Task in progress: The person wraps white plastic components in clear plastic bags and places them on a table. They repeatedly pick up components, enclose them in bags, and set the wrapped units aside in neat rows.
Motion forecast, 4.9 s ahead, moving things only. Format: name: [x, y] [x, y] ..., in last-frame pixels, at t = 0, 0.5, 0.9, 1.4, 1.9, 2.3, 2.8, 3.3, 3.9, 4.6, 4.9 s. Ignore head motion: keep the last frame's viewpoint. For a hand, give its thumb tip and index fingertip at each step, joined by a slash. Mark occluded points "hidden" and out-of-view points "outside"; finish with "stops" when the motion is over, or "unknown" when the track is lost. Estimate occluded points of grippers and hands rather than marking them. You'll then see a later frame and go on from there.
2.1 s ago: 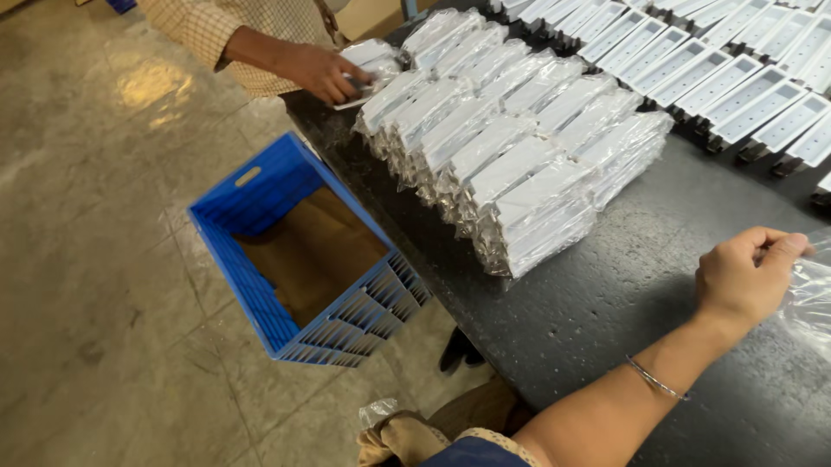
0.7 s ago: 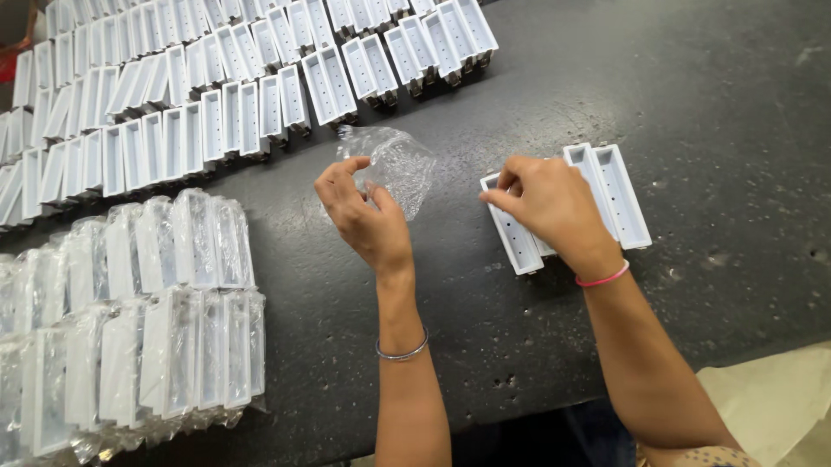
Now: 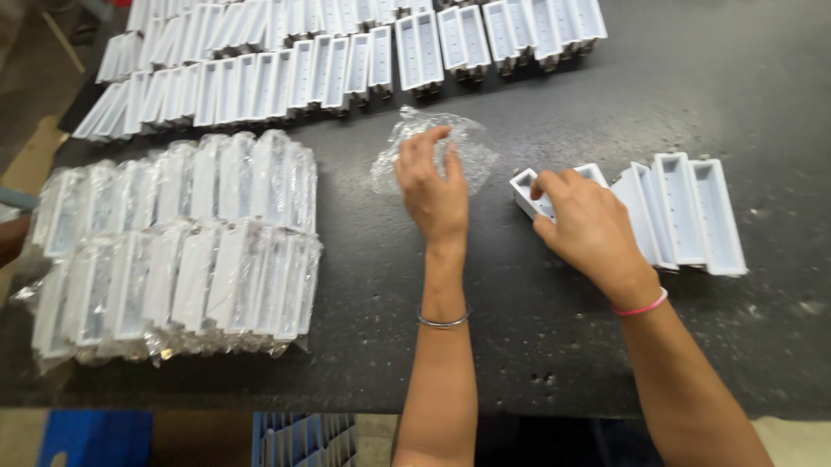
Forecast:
clear plastic bag: [439, 153] [483, 129] [501, 136] [499, 170] [491, 168] [504, 158] [498, 248] [501, 245] [497, 173] [513, 242] [531, 170]
white plastic component: [535, 197] [548, 190] [524, 137] [498, 161] [484, 160] [476, 154] [482, 250] [495, 256] [516, 209] [545, 252] [551, 205]
left hand: [453, 145]/[446, 129] [538, 161]/[540, 139] [554, 186]/[565, 162] [534, 209]/[570, 174] [543, 191]/[562, 152] [533, 178]/[537, 132] [508, 218]/[496, 178] [523, 221]/[521, 200] [446, 137]/[452, 144] [480, 161]/[479, 151] [449, 140]/[460, 124]
right hand: [538, 216]/[538, 190] [549, 162]/[533, 152] [552, 155]/[529, 141] [534, 194]/[516, 181] [554, 207]/[543, 205] [519, 203]/[518, 189] [534, 243]/[516, 229] [530, 190]/[530, 176] [524, 173]/[526, 166] [522, 184]/[515, 203] [580, 134]/[559, 152]

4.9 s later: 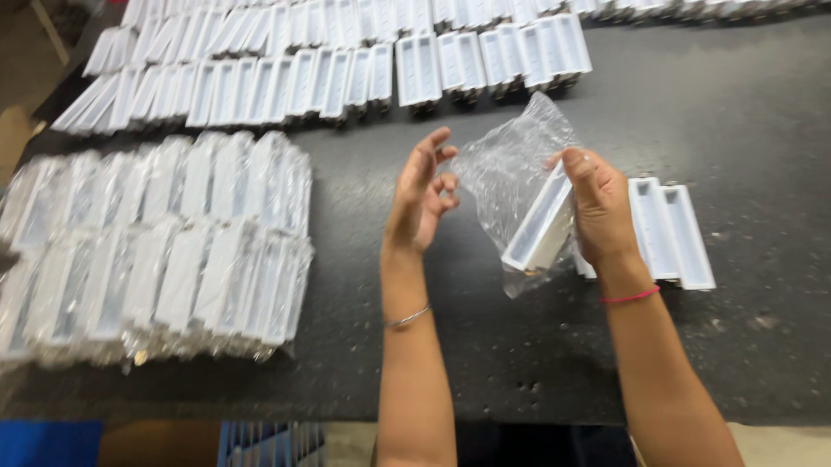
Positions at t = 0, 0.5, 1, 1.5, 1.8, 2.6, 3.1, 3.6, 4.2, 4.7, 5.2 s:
clear plastic bag: [522, 188] [516, 199] [512, 194] [500, 203] [495, 206] [520, 207] [514, 188] [525, 180] [533, 179] [529, 182] [537, 192]
white plastic component: [541, 221] [530, 226] [511, 214] [498, 222] [492, 222] [507, 227] [501, 216] [516, 198] [520, 197] [517, 200] [525, 205]
left hand: [446, 156]/[456, 142] [505, 175]/[498, 176] [513, 193]/[507, 159] [517, 195]/[489, 160] [518, 196]/[504, 160] [529, 203]/[517, 170] [525, 199]/[503, 171] [536, 198]/[520, 158] [540, 195]/[541, 165] [539, 193]/[543, 169] [544, 204]/[554, 184]
right hand: [569, 158]/[548, 174] [537, 177]/[538, 176] [528, 185]/[528, 164] [520, 204]/[510, 171] [525, 203]/[511, 167] [581, 152]/[570, 142] [543, 190]/[530, 166] [548, 175]/[538, 171] [554, 165]/[543, 164] [551, 171]/[542, 175] [588, 146]/[547, 174]

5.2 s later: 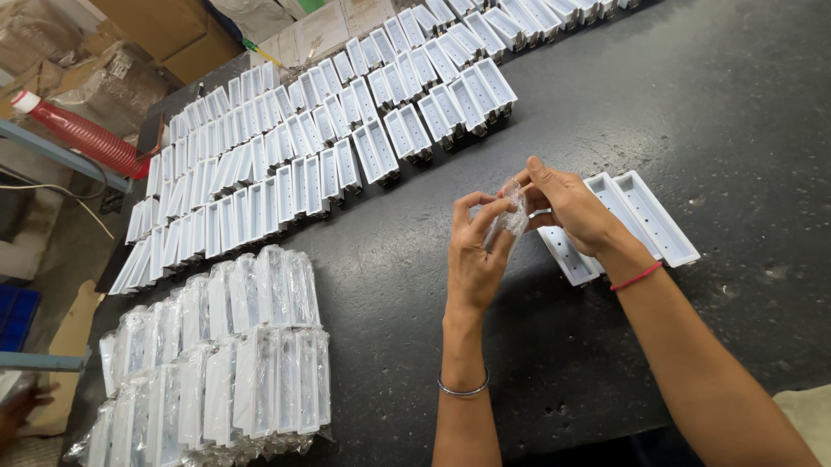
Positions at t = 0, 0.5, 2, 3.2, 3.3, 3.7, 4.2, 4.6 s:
clear plastic bag: [506, 218] [508, 228] [496, 228] [493, 227] stops
left hand: [515, 226]/[516, 207] [517, 234]/[514, 209] [499, 222]/[495, 203] [505, 213]/[480, 207] [505, 213]/[480, 207] [505, 222]/[484, 208] [508, 221]/[475, 198] [505, 218]/[469, 196]
right hand: [535, 163]/[511, 198] [516, 214]/[505, 212] [521, 216]/[506, 198] [515, 210]/[501, 198] [514, 211]/[502, 200] [513, 209]/[494, 202] [509, 202]/[503, 197] [506, 201]/[507, 200]

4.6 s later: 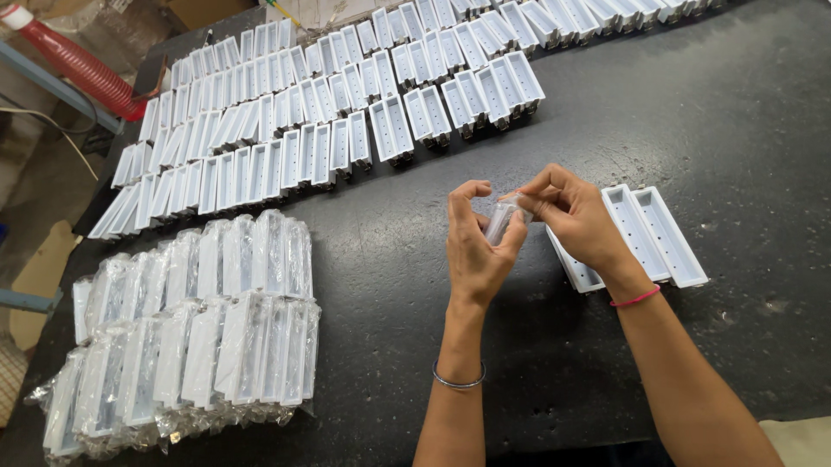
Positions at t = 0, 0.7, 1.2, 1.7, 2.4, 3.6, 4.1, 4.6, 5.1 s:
clear plastic bag: [504, 221] [495, 243] [485, 217] [237, 185] [260, 215] [252, 242] stops
white plastic component: [500, 227] [495, 249] [486, 224] [237, 189] [259, 219] [252, 242] stops
white plastic component: hidden hidden hidden hidden hidden [610, 234] [604, 231] [596, 222] [596, 222]
left hand: [519, 217]/[485, 189] [504, 210]/[474, 184] [490, 178]/[468, 165] [264, 166]/[230, 158] [276, 198]/[247, 191] [555, 215]/[535, 209] [573, 233]/[553, 206] [564, 225]/[542, 192] [571, 214]/[550, 184]
right hand: [521, 200]/[522, 200] [521, 219]/[510, 195] [518, 197]/[515, 160] [495, 233]/[485, 220] [498, 232]/[489, 220] [661, 129]/[670, 130] [619, 259]/[637, 251] [632, 240]/[639, 236] [688, 276]/[690, 256]

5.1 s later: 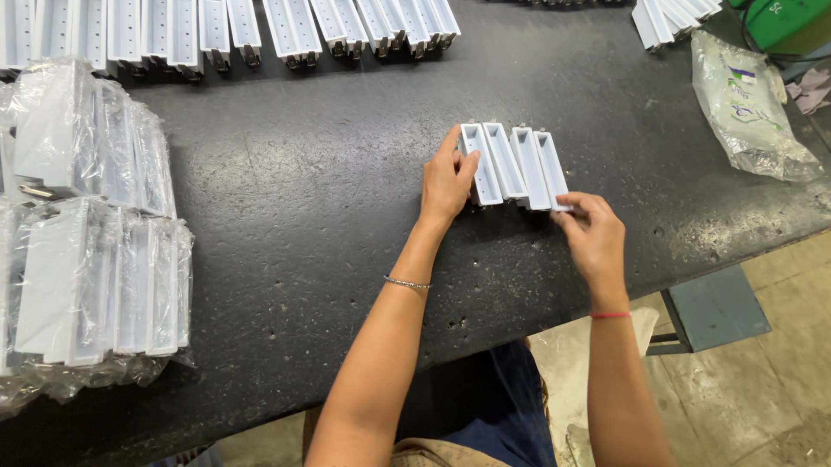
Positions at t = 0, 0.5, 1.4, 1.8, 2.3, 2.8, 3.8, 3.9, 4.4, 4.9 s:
left hand: [475, 154]/[457, 124] [459, 155]/[438, 122] [434, 143]/[426, 153] [434, 143]/[423, 151] [436, 143]/[427, 125] [439, 148]/[427, 128] stops
right hand: [557, 214]/[560, 197] [619, 255]/[621, 243] [541, 376]/[557, 365] [537, 373]/[535, 374] [574, 359]/[587, 342] [622, 371]/[610, 359] [564, 372]/[563, 369] [549, 374]/[548, 376] [534, 326]/[546, 324] [588, 352]/[587, 335]

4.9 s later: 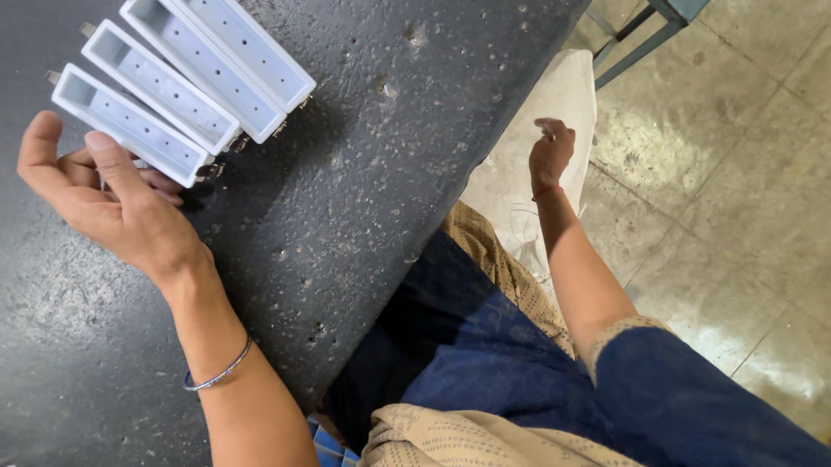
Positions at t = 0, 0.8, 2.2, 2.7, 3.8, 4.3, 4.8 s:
crumpled clear plastic bag: hidden hidden hidden hidden hidden [635, 107] [226, 111]
right hand: [550, 131]/[540, 113] [543, 129]/[539, 113] [514, 189]/[495, 166] [513, 213]/[522, 206] [539, 163]/[536, 132] [668, 106]/[664, 65] [252, 96]/[189, 58]

